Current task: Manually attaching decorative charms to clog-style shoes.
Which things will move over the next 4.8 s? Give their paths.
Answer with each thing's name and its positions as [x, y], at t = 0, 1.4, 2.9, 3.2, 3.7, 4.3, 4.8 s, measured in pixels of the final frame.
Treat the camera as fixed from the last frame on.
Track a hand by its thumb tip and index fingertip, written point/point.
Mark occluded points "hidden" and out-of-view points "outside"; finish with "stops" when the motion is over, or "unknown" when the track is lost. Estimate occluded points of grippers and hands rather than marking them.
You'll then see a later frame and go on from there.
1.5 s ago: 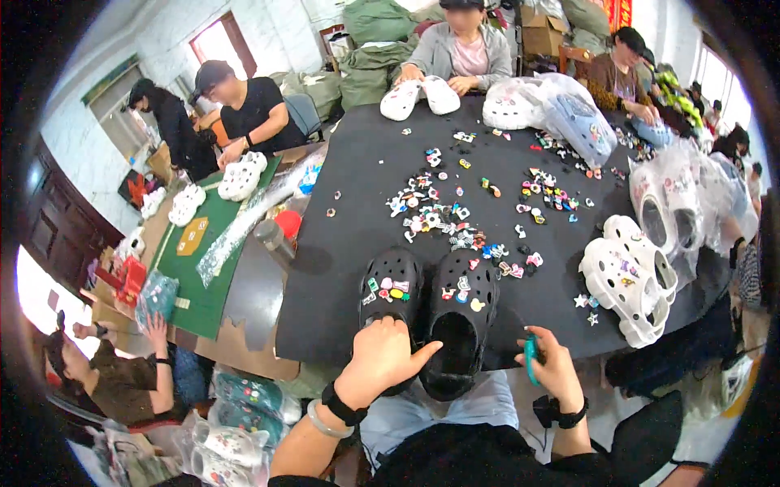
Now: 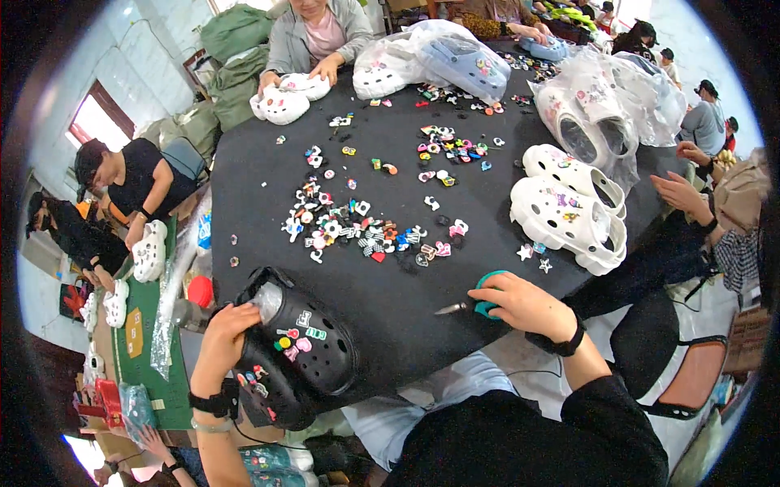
pink flower charm: hidden [326, 349] [324, 355] [323, 360] [315, 359] [315, 369] [317, 372]
left hand: [246, 331]/[258, 319] [359, 381]/[303, 363] [342, 383]/[303, 364] [344, 389]/[309, 372] [322, 384]/[284, 365] [317, 378]/[289, 357] [320, 365]/[301, 366]
right hand: [493, 313]/[472, 293] [326, 350]/[331, 343] [324, 359]/[325, 287] [324, 364]/[323, 291] [315, 365]/[319, 294] [318, 370]/[326, 299] [337, 370]/[324, 306]

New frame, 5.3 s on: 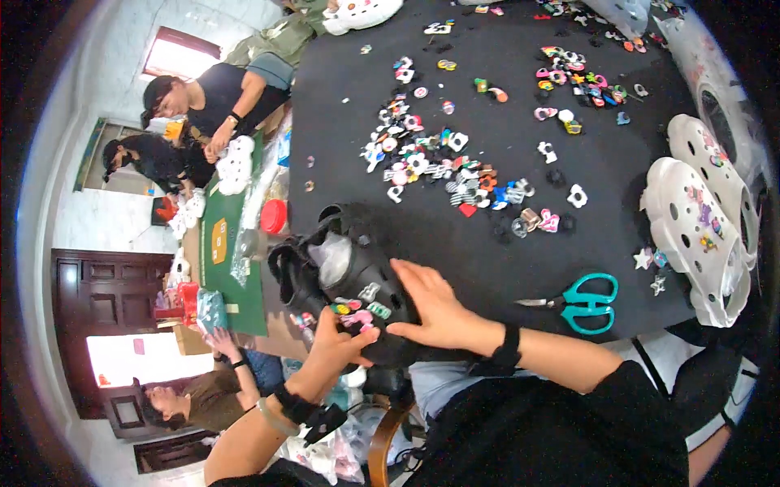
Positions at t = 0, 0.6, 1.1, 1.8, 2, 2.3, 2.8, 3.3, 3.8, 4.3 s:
pink flower charm: [369, 332] [375, 329] [367, 323] [368, 341] [450, 346] [448, 316] [442, 269] stops
blue charm: hidden hidden hidden [512, 211] [483, 268] [467, 291] [397, 358] [383, 324] stops
left hand: [374, 332]/[351, 313] [384, 328]/[353, 310] [373, 322]/[352, 310] [372, 342]/[367, 337] [451, 354]/[451, 344] [487, 298]/[482, 271] [395, 368]/[390, 358] [381, 326]/[371, 329] [378, 318]/[345, 293] [377, 321]/[356, 300]
right hand: [392, 329]/[397, 260] [396, 330]/[399, 262] [409, 317]/[408, 250] [520, 216]/[522, 205] [485, 274]/[473, 255] [473, 299]/[463, 280] [405, 360]/[400, 348] [388, 327]/[383, 313] [391, 323]/[382, 280] [393, 327]/[392, 262]

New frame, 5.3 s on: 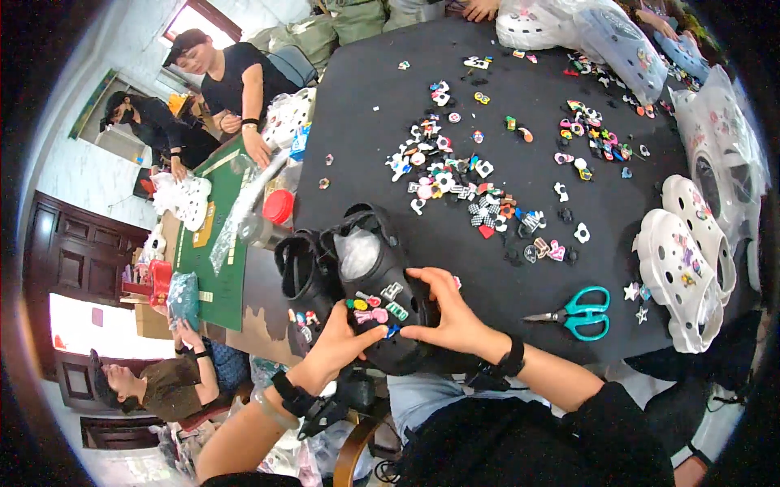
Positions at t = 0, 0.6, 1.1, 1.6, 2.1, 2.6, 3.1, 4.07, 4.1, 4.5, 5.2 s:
pair of black clogs: [347, 292] [348, 297] [348, 297] [348, 297] [348, 297] [348, 297] [348, 297] [365, 286] [365, 283] [350, 313] [220, 284]
blue charm: [392, 330] [390, 327] [396, 311] [387, 321] [388, 323] [389, 323] [401, 322] hidden hidden hidden hidden
left hand: [384, 328]/[363, 301] [388, 329]/[372, 292] [382, 314]/[376, 291] [378, 308]/[378, 292] [384, 314]/[375, 292] [389, 346]/[368, 309] [413, 358]/[376, 318] [353, 288]/[352, 245] [356, 289]/[362, 246] [337, 323]/[337, 295] [208, 290]/[208, 292]
right hand: [404, 334]/[410, 269] [399, 334]/[403, 325] [402, 317]/[411, 309] [396, 327]/[401, 310] [389, 333]/[392, 315] [408, 331]/[398, 323] [425, 355]/[409, 330] [486, 254]/[475, 242] [500, 242]/[486, 228] [510, 281]/[524, 235] [526, 330]/[540, 282]

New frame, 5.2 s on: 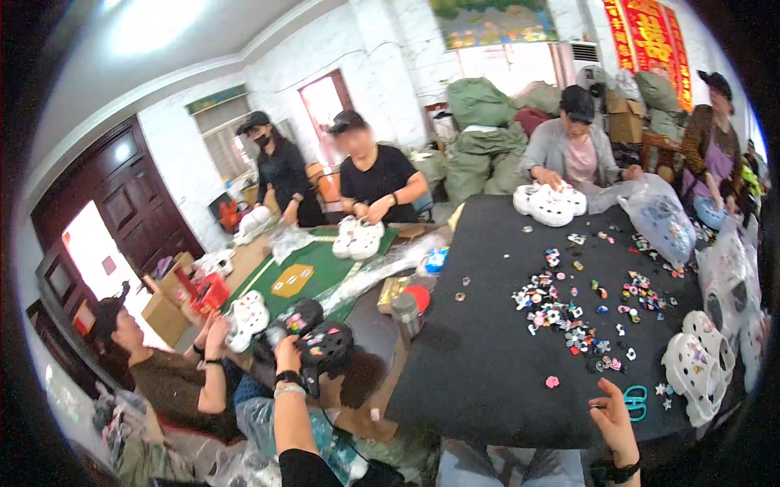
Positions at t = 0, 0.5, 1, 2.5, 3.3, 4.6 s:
pair of black clogs: [307, 335] [301, 356] hidden [300, 360] stops
pair of white clogs: [700, 365] [700, 365] [700, 365] [510, 389] [511, 389] [525, 394]
left hand: [294, 333]/[291, 334] [295, 356]/[279, 353] [440, 407]/[434, 386] [452, 443]/[433, 413] [463, 411]/[448, 388] [486, 430]/[460, 400]
right hand: [592, 414]/[605, 381] [617, 421]/[633, 387] [720, 368]/[734, 347] [512, 376]/[503, 378] [537, 425]/[560, 385] [577, 407]/[580, 379]

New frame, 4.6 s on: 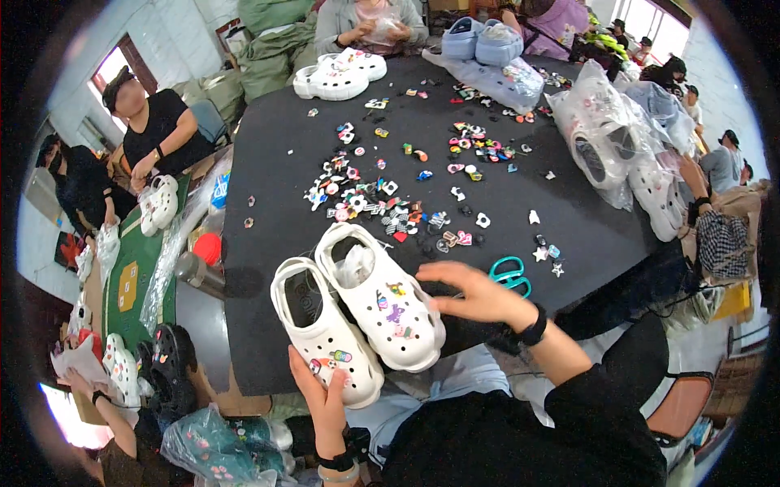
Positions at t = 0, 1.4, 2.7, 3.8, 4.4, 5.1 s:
small white and pink charm: hidden [422, 256] [413, 310] [407, 315] stops
right hand: [432, 309]/[422, 272] [432, 254]/[421, 243] [423, 315]/[420, 311] [423, 321]/[424, 318] [411, 326]/[420, 289] [407, 325]/[409, 291]

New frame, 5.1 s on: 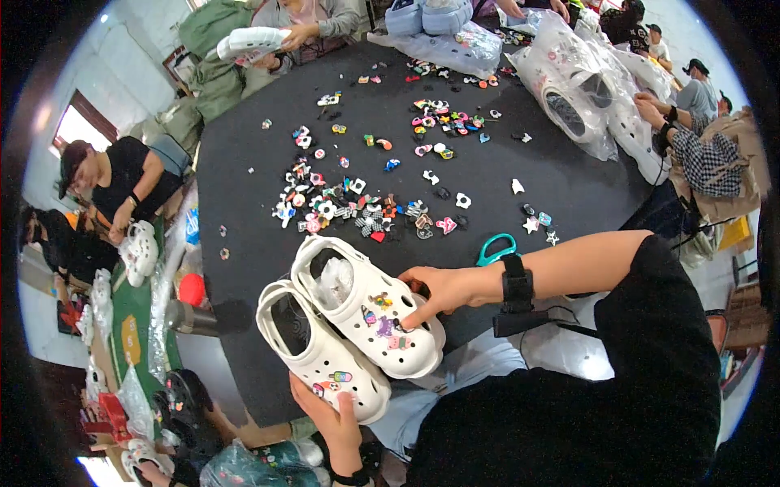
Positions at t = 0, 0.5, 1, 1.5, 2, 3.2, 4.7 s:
round black and white charm: hidden hidden hidden hidden hidden [408, 231] [310, 374]
left hand: [344, 391]/[291, 373] [345, 392]/[293, 372] [348, 392]/[292, 374] [338, 387]/[290, 369] [342, 385]/[292, 367] [346, 385]/[296, 369] [307, 378]/[300, 371]
right hand: [402, 329]/[400, 289] [404, 334]/[396, 290] [401, 339]/[384, 285] [389, 229]/[387, 219] [391, 215]/[391, 210] [420, 220]/[394, 218] [420, 356]/[406, 351]

